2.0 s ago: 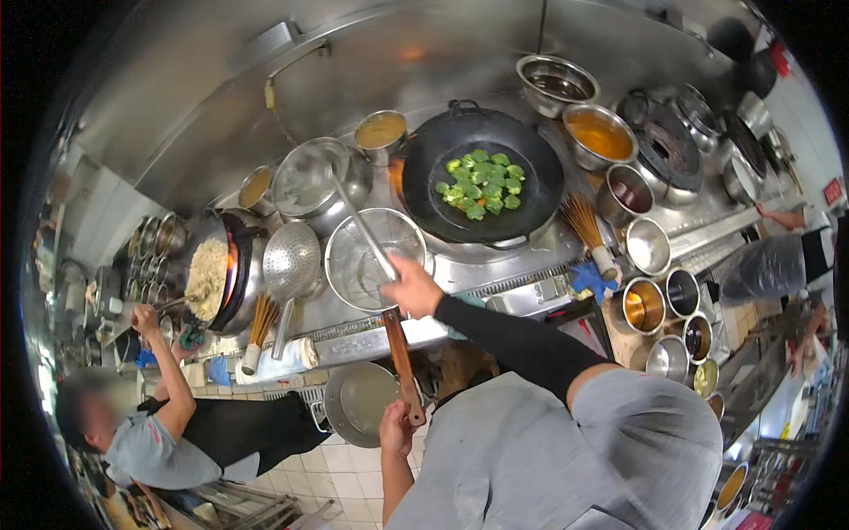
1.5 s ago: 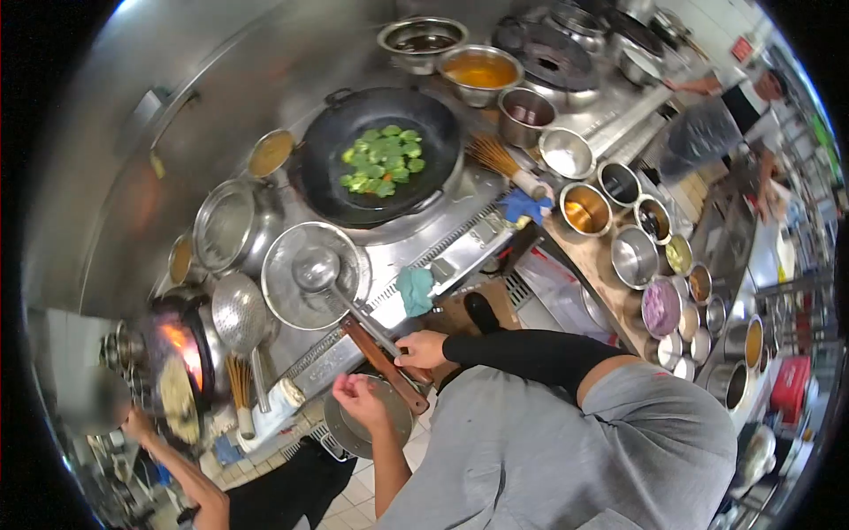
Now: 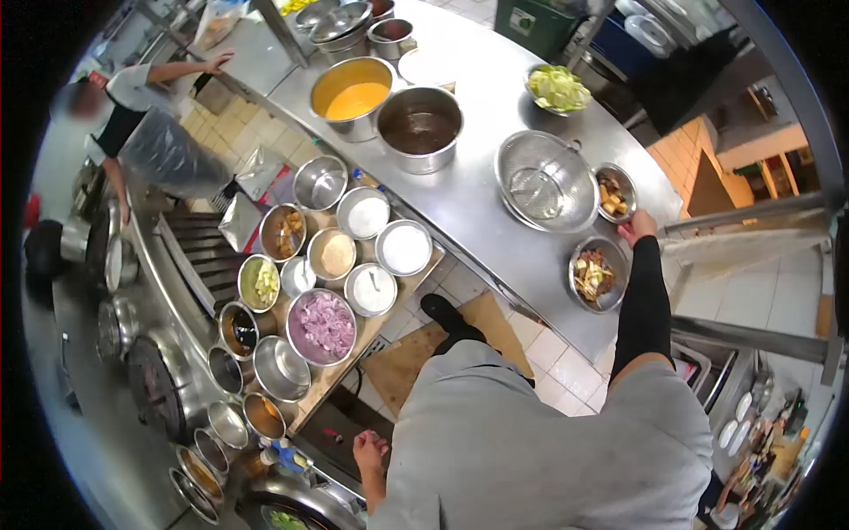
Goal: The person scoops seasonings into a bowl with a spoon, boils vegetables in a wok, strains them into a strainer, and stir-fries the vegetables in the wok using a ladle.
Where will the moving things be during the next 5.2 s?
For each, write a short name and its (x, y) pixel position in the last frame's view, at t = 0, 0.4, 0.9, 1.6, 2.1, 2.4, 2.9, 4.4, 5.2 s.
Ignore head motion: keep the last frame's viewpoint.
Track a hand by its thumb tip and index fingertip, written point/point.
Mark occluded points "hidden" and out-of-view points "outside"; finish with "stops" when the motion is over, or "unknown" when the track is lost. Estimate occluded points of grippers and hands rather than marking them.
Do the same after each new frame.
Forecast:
steel ladle with wooden handle: hidden hidden outside outside outside outside (293, 524) (293, 473) (293, 473)
small steel bowl: (613, 193) (652, 177) (337, 463) outside outside outside outside (407, 262) (485, 106)
left hand: (369, 432)/(369, 433) (367, 437)/(366, 435) (358, 517)/(355, 510) outside outside outside outside (365, 398)/(356, 386) (410, 460)/(410, 463)
right hand: (635, 210)/(629, 212) (671, 190)/(675, 193) (334, 452)/(324, 447) outside outside outside (315, 510)/(297, 509) (460, 275)/(457, 273) (494, 111)/(488, 111)

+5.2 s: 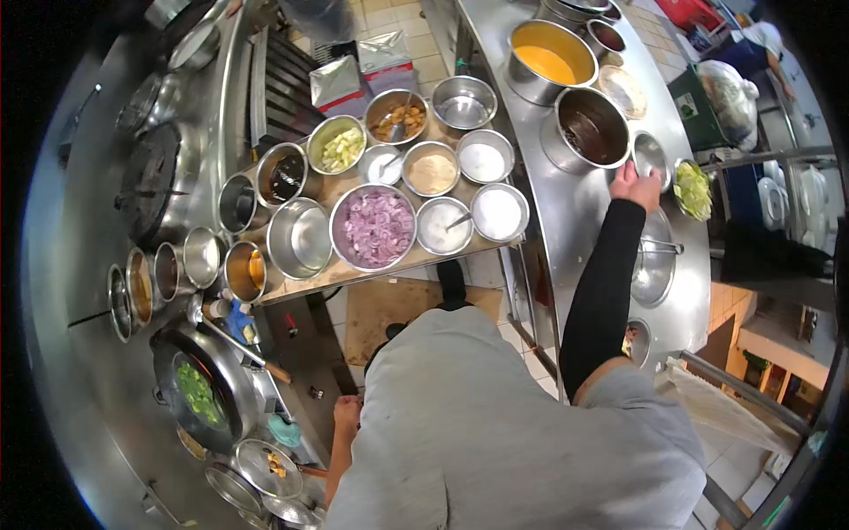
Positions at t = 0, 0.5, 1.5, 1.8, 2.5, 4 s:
small metal seasoning spoon: (389, 164) (392, 162) (387, 166) (385, 164) (391, 164) (191, 384)
left hand: (357, 397)/(354, 400) (357, 390)/(356, 391) (365, 401)/(366, 401) (379, 413)/(380, 417) (368, 408)/(367, 409) (313, 385)/(315, 386)
right hand: (653, 171)/(645, 165) (410, 150)/(425, 152) (402, 156)/(405, 156) (395, 153)/(398, 153) (401, 151)/(403, 153) (182, 397)/(182, 394)

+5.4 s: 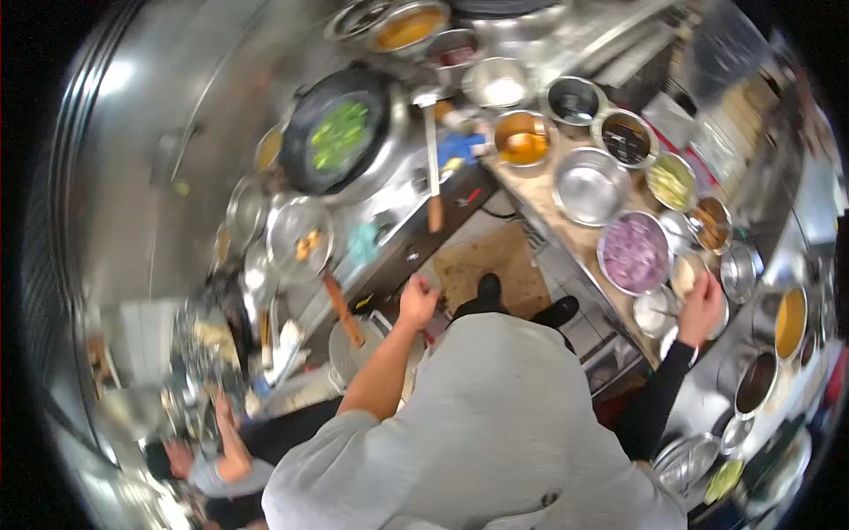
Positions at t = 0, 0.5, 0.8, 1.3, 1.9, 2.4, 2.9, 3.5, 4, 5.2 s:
steel ladle with wooden handle: (432, 156) (432, 156) (432, 156) (431, 149) (408, 102) (369, 123) (385, 137) (369, 135) (354, 140) (442, 129)
teal cloth: (362, 242) (367, 233) (368, 230) (376, 227) (359, 177) (362, 174) (362, 250) (369, 238) stops
left hand: (435, 291)/(422, 281) (370, 246)/(345, 229) (361, 241)/(344, 232) (342, 215)/(365, 211) (327, 166)/(347, 164) (333, 164)/(341, 167) (352, 236)/(342, 248) (368, 238)/(345, 237) (368, 240)/(343, 233) (361, 216)/(362, 212)
right hand: (703, 274)/(705, 270) (560, 265)/(560, 264) (455, 259)/(460, 259) (418, 198)/(424, 200) (421, 150)/(419, 140) (381, 134)/(368, 116) (398, 150)/(395, 132) (374, 160)/(371, 142) (354, 163)/(355, 147) (433, 175)/(441, 150)

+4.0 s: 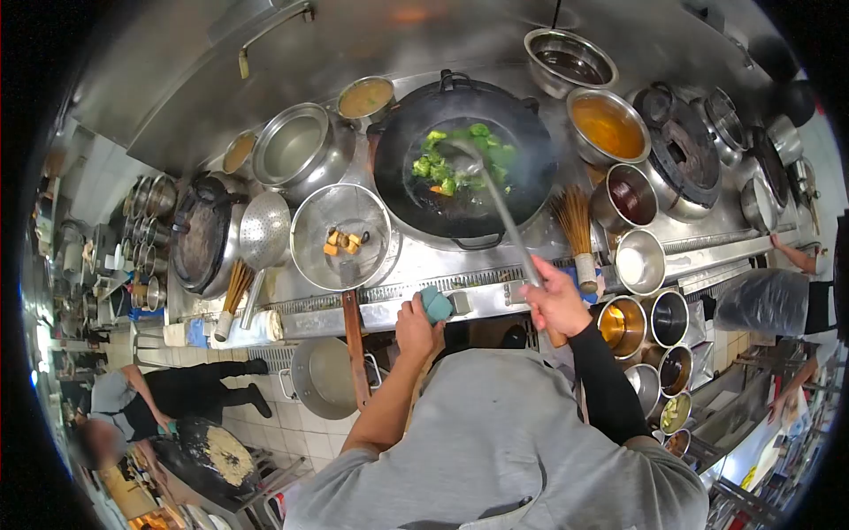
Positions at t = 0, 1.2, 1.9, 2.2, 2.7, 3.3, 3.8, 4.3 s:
steel ladle with wooden handle: (508, 221) (567, 257) (561, 265) stops
left hand: (440, 324)/(418, 297) (485, 341)/(483, 331) (502, 426)/(530, 406) (522, 435)/(545, 416) (545, 518)/(563, 512) (504, 475)/(503, 465) (409, 453)/(406, 449) (431, 435)/(426, 431)
right hand: (526, 292)/(525, 258) (542, 310)/(564, 290) (529, 420)/(523, 423) (557, 402)/(537, 391) (570, 475)/(553, 467) (559, 505)/(543, 501) (511, 482)/(510, 484) (527, 481)/(524, 481)

